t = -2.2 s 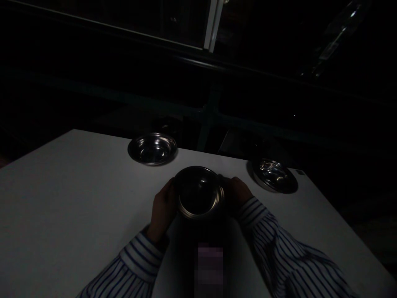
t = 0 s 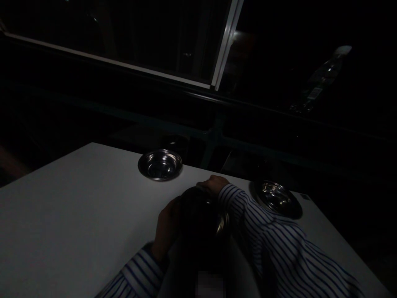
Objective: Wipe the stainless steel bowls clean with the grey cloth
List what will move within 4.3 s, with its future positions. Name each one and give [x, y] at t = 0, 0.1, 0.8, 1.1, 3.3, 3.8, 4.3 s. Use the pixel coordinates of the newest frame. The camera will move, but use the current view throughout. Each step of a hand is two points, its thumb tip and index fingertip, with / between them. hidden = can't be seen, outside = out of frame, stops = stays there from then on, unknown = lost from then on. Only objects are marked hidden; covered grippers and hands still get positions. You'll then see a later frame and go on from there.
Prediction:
stainless steel bowl: [204, 213] [204, 214] [197, 220] [198, 212] [195, 209] [200, 214] [200, 214]
grey cloth: [202, 185] [214, 189] [182, 190] [194, 183] [225, 219] [230, 227] [236, 236]
left hand: [181, 202]/[185, 198] [181, 203]/[185, 198] [180, 202]/[184, 198] [178, 200]/[183, 199] [172, 210]/[176, 204] [171, 225]/[170, 220] [234, 233]/[226, 220]
right hand: [202, 189]/[198, 188] [214, 192]/[208, 190] [183, 195]/[181, 194] [195, 187]/[193, 186] [234, 215]/[224, 204] unknown

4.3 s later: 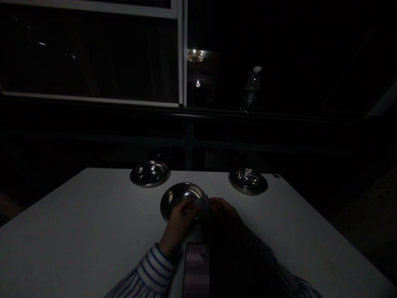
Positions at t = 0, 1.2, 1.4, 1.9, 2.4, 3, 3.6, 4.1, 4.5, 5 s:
grey cloth: [205, 209] [217, 190] [221, 186] [225, 186] [212, 180] [223, 178] [236, 174] [226, 186] [213, 191] [216, 188]
left hand: [202, 206]/[200, 201] [213, 179]/[211, 177] [212, 176]/[209, 175] [217, 182]/[217, 176] [212, 174]/[211, 175] [208, 176]/[204, 174] [224, 195]/[228, 186] [216, 178]/[214, 180] [215, 179]/[217, 182] [204, 171]/[202, 173]
right hand: [210, 206]/[207, 203] [224, 182]/[224, 178] [231, 176]/[229, 170] [234, 174]/[231, 172] [222, 181]/[219, 169] [240, 170]/[237, 168] [238, 168]/[236, 166] [241, 170]/[240, 167] [213, 192]/[214, 190] [235, 179]/[231, 178]

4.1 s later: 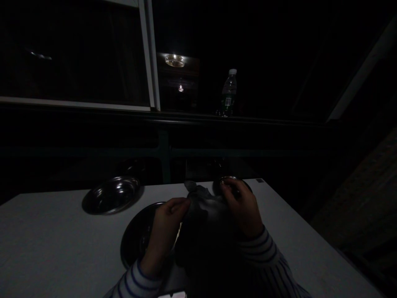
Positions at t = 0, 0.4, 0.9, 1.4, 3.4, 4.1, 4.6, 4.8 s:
stainless steel bowl: [152, 235] [152, 235] [152, 235] [152, 235] [152, 235] [152, 235] [156, 234] [156, 227]
grey cloth: [205, 209] [190, 217] [194, 212] [194, 207] [193, 221] [207, 200] stops
left hand: [191, 200]/[190, 201] [191, 202]/[194, 204] [176, 194]/[175, 194] [165, 196]/[162, 187] [185, 209]/[187, 203] [172, 232]/[174, 231] [163, 262]/[173, 247] [163, 242]/[170, 231]
right hand: [222, 186]/[221, 182] [191, 217]/[192, 215] [216, 197]/[211, 196] [227, 193]/[223, 183] [207, 202]/[207, 206] [213, 194]/[211, 196] [216, 193]/[212, 191] [215, 193]/[212, 191]

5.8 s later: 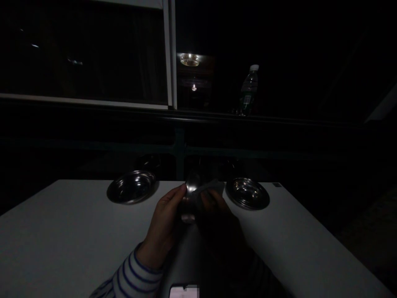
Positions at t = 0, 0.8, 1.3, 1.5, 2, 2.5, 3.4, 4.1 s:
grey cloth: [208, 195] [208, 182] [210, 185] [205, 189] stops
left hand: [189, 187]/[193, 187] [181, 184]/[187, 189] [185, 187]/[191, 193] [186, 186]/[191, 193] [181, 182]/[189, 197] [182, 183]/[191, 200] [183, 187]/[186, 195] [184, 186]/[186, 196]
right hand: [199, 218]/[198, 197] [199, 202]/[198, 186] [201, 204]/[200, 186] [188, 216]/[184, 200] [193, 208]/[193, 193] [199, 205]/[199, 190] [194, 209]/[196, 190] [188, 215]/[185, 201]

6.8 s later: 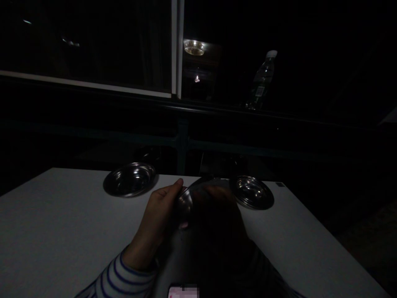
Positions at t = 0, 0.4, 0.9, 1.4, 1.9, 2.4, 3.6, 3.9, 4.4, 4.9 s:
stainless steel bowl: [197, 203] [197, 203] [198, 204] [197, 204] [190, 195] [187, 193] [193, 198] [193, 201] [193, 195] [193, 198]
grey cloth: [212, 185] [217, 188] [215, 185] [210, 187] [205, 193] [204, 192] [207, 193] [207, 188] [207, 193] [210, 192]
left hand: [187, 180]/[189, 198] [186, 180]/[187, 200] [190, 182]/[192, 198] [191, 183]/[195, 194] [178, 180]/[182, 179] [173, 176]/[179, 177] [185, 182]/[190, 183] [189, 185]/[196, 185] [184, 183]/[188, 184] [187, 185]/[192, 187]
right hand: [198, 213]/[195, 193] [214, 197]/[210, 181] [203, 206]/[201, 189] [193, 214]/[188, 198] [184, 223]/[175, 212] [183, 220]/[181, 206] [187, 222]/[178, 212] [198, 211]/[196, 193] [190, 218]/[184, 206] [193, 212]/[187, 205]

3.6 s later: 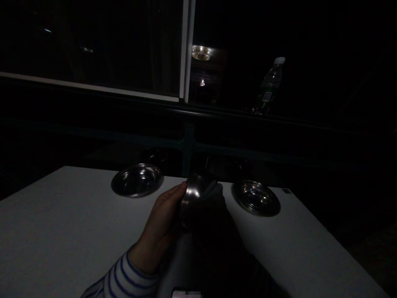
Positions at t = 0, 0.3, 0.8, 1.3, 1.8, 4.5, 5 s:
right hand: [192, 225]/[183, 214] [204, 214]/[202, 196] [195, 221]/[190, 209] [199, 215]/[192, 208] [202, 213]/[198, 207] [191, 220]/[181, 212] [195, 214]/[195, 210]

